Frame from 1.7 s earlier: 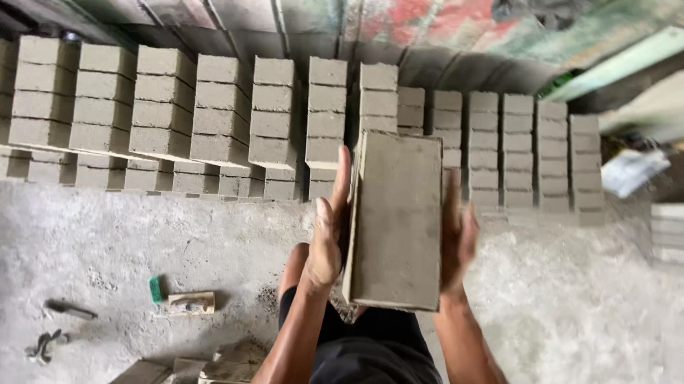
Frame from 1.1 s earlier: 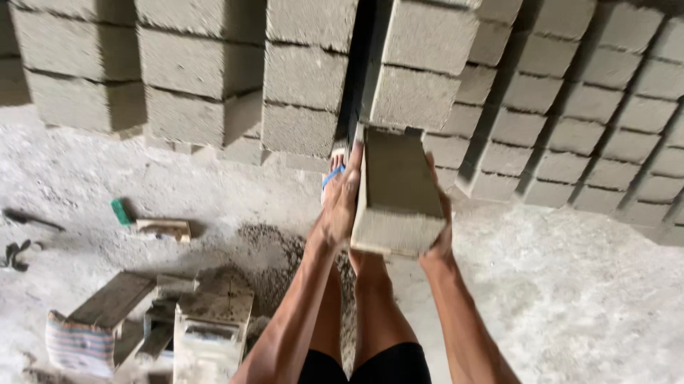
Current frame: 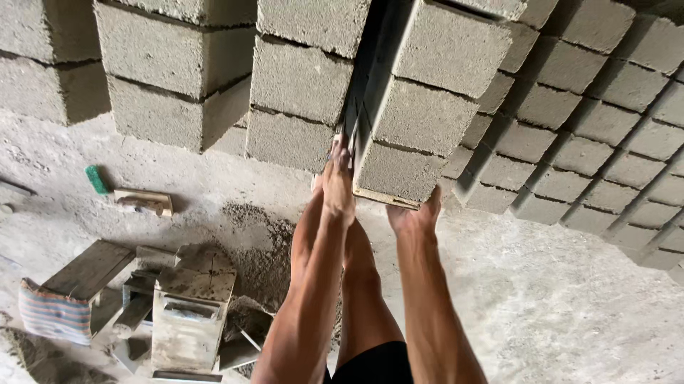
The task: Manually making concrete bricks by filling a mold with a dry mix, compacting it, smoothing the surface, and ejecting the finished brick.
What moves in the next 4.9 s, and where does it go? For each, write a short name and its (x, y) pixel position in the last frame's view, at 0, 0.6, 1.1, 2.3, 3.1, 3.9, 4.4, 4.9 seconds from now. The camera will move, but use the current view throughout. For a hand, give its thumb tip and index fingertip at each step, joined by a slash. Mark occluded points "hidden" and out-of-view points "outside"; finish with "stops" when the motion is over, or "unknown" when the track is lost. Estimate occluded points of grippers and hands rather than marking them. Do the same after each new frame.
fresh concrete brick: (401, 171) (381, 238) hidden hidden hidden hidden hidden hidden
black rectangular base plate: (361, 160) (314, 377) outside outside outside (199, 346) (194, 339) (195, 340)
left hand: (349, 176)/(345, 157) outside/(250, 374) outside outside outside (194, 349)/(207, 339) (183, 347)/(197, 334) (146, 349)/(152, 343)
right hand: (433, 183)/(424, 167) (321, 367)/(334, 316) outside outside outside (193, 368)/(197, 372) (184, 361)/(188, 365) (134, 372)/(137, 367)

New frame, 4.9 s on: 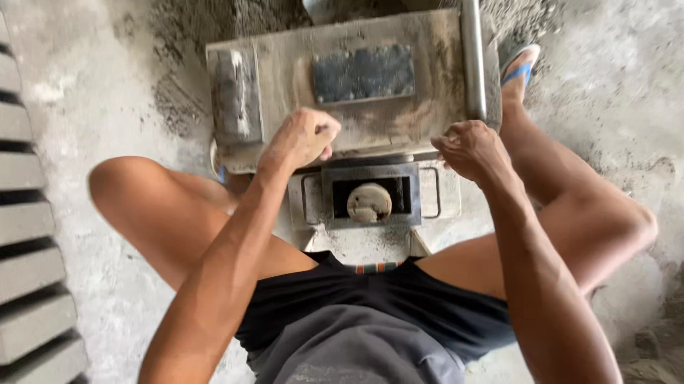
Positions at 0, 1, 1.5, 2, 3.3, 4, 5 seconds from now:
metal brick mold with handles: (371, 194) (379, 197) (370, 78) (366, 82) stops
metal scraper plate: (326, 9) (326, 9) (326, 9) (326, 9) outside outside outside
left hand: (337, 137)/(341, 136) (276, 179)/(288, 191) (262, 53)/(274, 72) (250, 12)/(255, 44) outside outside outside
right hand: (435, 150)/(437, 153) (482, 159)/(474, 174) (477, 35)/(467, 51) (472, 2)/(474, 6) outside outside outside/(392, 11)

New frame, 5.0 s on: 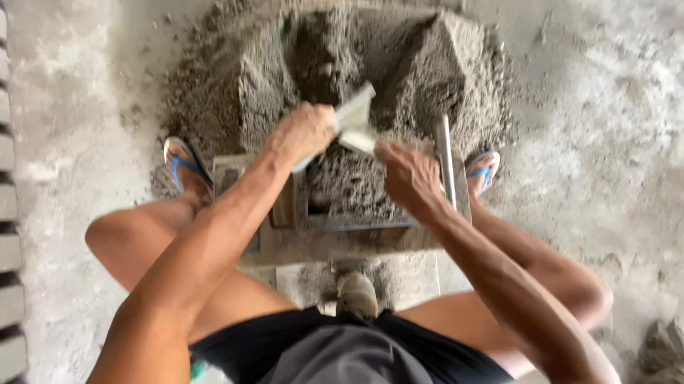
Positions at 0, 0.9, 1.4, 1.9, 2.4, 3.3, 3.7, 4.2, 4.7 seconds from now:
metal scraper plate: (344, 119) (308, 152) (328, 148) (256, 135) (311, 79) (315, 142) (319, 146) (370, 170) (314, 160)
metal scraper plate: (366, 144) (347, 171) (395, 207) (483, 167) (375, 118) (340, 169) (399, 151) (358, 197) (364, 154)
left hand: (333, 144)/(329, 137) (312, 191)/(301, 176) (320, 176)/(325, 153) (254, 169)/(247, 148) (296, 93)/(301, 81) (309, 189)/(303, 168) (316, 194)/(311, 179) (341, 179)/(356, 175) (316, 200)/(304, 182)
right hand: (383, 141)/(381, 165) (385, 182)/(357, 174) (425, 220)/(415, 200) (490, 187)/(486, 194) (392, 118)/(396, 119) (384, 165)/(355, 168) (417, 183)/(409, 161) (399, 191)/(392, 199) (405, 165)/(392, 165)

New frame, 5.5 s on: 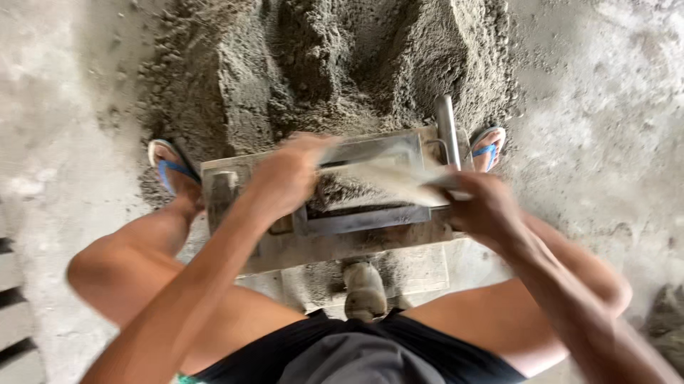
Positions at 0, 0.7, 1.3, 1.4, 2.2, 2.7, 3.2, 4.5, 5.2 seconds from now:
metal scraper plate: (358, 155) (317, 66) (327, 98) stops
metal scraper plate: (398, 179) (382, 50) (382, 89) stops
wooden tamper block: hidden hidden (206, 305) (206, 305) (206, 305) (207, 312) (45, 267) (376, 178) (356, 184)
steel pipe: (448, 139) (448, 139) (448, 139) (448, 139) (448, 139) (448, 139) (448, 139) (550, 161) (402, 224)
left hand: (314, 173)/(342, 149) (316, 92)/(308, 82) (271, 170)/(268, 175) (272, 172)/(269, 178) (88, 365)/(87, 351) (219, 301)/(196, 302) (33, 278)/(23, 232) (402, 199)/(401, 161) (334, 224)/(325, 166)
right hand: (441, 212)/(434, 191) (400, 88)/(402, 67) (438, 163)/(438, 162) (445, 163)/(442, 168) (59, 353)/(68, 342) (172, 316)/(179, 299) (329, 186)/(319, 164) (565, 103)/(538, 122) (393, 205)/(400, 212)

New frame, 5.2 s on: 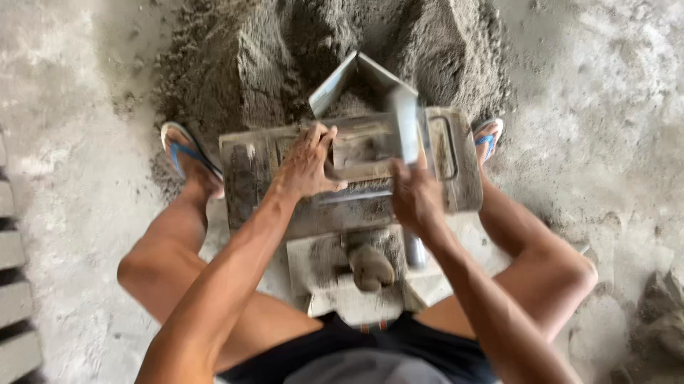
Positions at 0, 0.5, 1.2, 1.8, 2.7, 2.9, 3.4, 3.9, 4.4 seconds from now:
wooden tamper block: (361, 153) (365, 142) (364, 159) (359, 155) (368, 155) (370, 145) (324, 155) (355, 151) (54, 239)
steel pipe: (408, 176) (398, 172) (428, 145) (438, 99) (404, 185) (385, 182) (413, 142) (400, 196) (400, 196)
left hand: (340, 190)/(333, 134) (345, 186)/(334, 132) (339, 195)/(330, 138) (337, 195)/(330, 137) (340, 193)/(333, 134) (341, 192)/(331, 134) (344, 175)/(322, 141) (357, 167)/(358, 134) (91, 238)/(57, 214)
right hand: (400, 157)/(405, 167) (381, 162)/(385, 192) (421, 125)/(408, 155) (421, 152)/(413, 140) (405, 154)/(392, 189) (380, 167)/(377, 194) (395, 128)/(413, 151) (394, 146)/(379, 129) (90, 242)/(51, 208)

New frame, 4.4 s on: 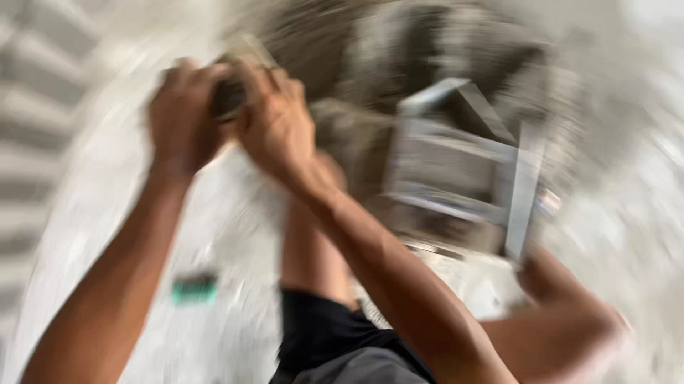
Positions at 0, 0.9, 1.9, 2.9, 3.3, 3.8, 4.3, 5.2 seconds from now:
metal scoop plate with folded edge: (644, 359) (644, 359) (644, 359) outside outside (561, 288) (502, 205) (487, 198)
wooden tamper block: (227, 96) hidden hidden hidden hidden hidden (217, 222) (217, 222)
left hand: (241, 114)/(235, 77) (367, 171)/(370, 154) (590, 340)/(583, 338) outside/(577, 373) (619, 361)/(612, 350) (438, 178)/(445, 163) (383, 166)/(393, 149) (384, 172)/(393, 150)
right hand: (256, 114)/(250, 68) (422, 221)/(422, 201) outside (483, 370)/(475, 371) outside (510, 289)/(520, 295) (490, 225)/(502, 225) (474, 211)/(504, 196)

